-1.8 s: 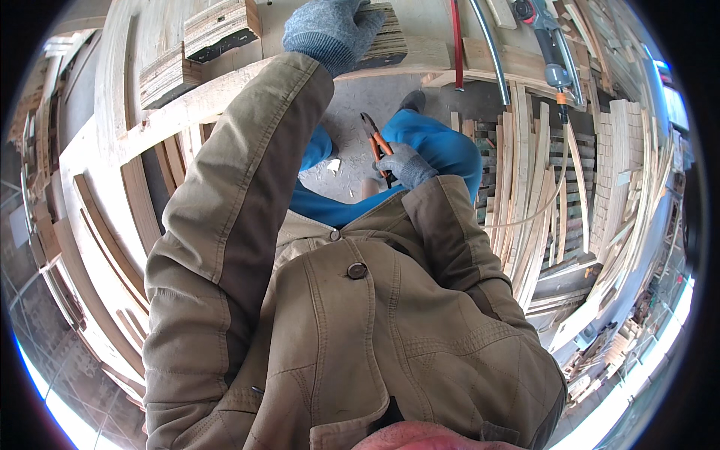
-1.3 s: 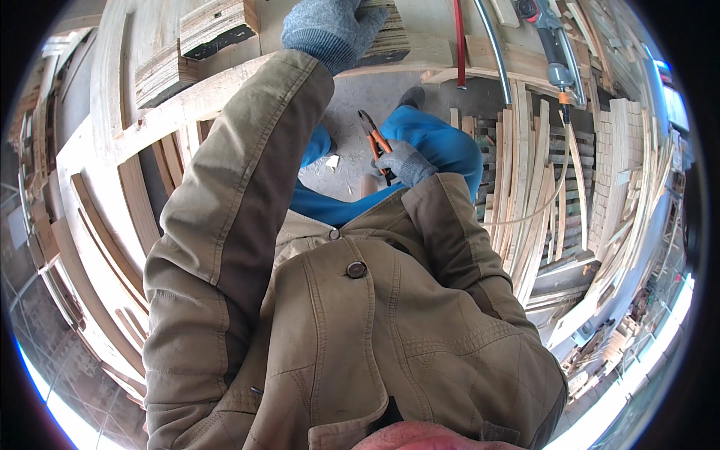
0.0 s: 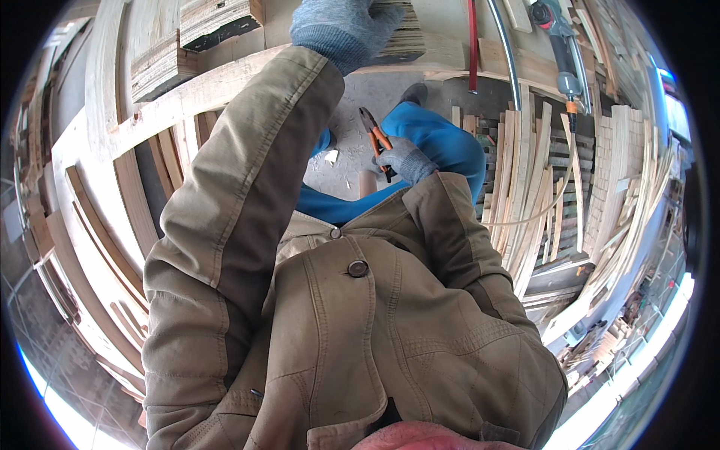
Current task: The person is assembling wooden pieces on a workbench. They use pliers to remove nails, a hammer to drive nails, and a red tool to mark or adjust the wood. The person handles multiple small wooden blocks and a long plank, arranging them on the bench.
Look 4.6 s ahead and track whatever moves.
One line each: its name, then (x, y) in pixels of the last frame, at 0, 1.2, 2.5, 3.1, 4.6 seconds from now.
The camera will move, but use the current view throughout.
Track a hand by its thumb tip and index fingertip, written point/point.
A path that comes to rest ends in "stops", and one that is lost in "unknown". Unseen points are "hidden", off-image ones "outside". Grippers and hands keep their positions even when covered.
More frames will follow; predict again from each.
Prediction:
orange-handled pliers: (376, 134) (407, 133) (400, 129) stops
right hand: (378, 162)/(383, 154) (405, 167)/(398, 151) (398, 156)/(395, 151) stops

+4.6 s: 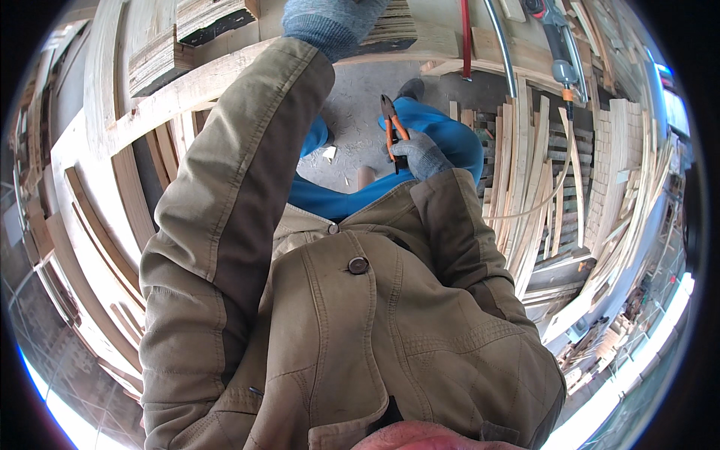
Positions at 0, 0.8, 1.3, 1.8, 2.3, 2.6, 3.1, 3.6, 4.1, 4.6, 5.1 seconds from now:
orange-handled pliers: (393, 121) (392, 122) (390, 121) (378, 118) (386, 112) (387, 116) (398, 120) (397, 121) (408, 124) stops
layered plywood block with black face: (387, 24) (387, 24) (390, 26) (394, 23) (389, 23) (382, 22) (370, 21) (358, 15) (349, 19) (331, 6) outside
left hand: outside outside outside outside outside outside outside (353, 44)/outside (346, 24)/outside outside outside
right hand: (392, 147)/(389, 142) (390, 143)/(389, 145) (389, 144)/(389, 145) (389, 149)/(385, 138) (391, 145)/(389, 134) (391, 154)/(384, 135) (403, 162)/(390, 139) stops

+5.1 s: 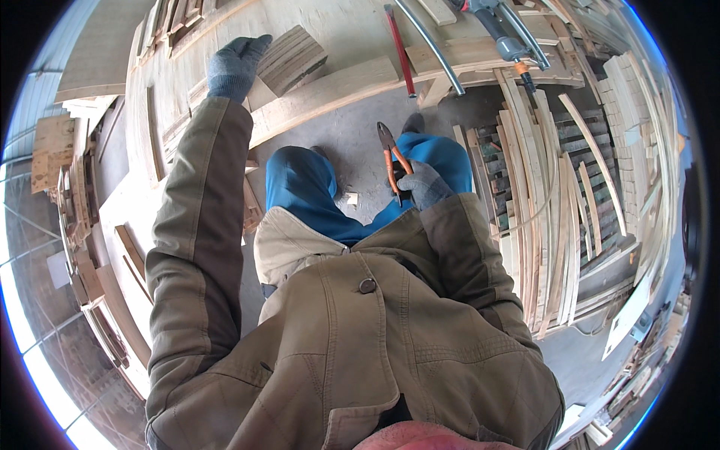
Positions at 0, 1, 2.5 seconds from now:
orange-handled pliers: (391, 152) (398, 149) (370, 133)
layered plywood block with black face: (289, 62) (316, 72) hidden
left hand: (265, 45)/(260, 48) (304, 103)/(286, 54) unknown
right hand: (399, 183)/(390, 172) (402, 185)/(394, 168) (372, 187)/(371, 167)

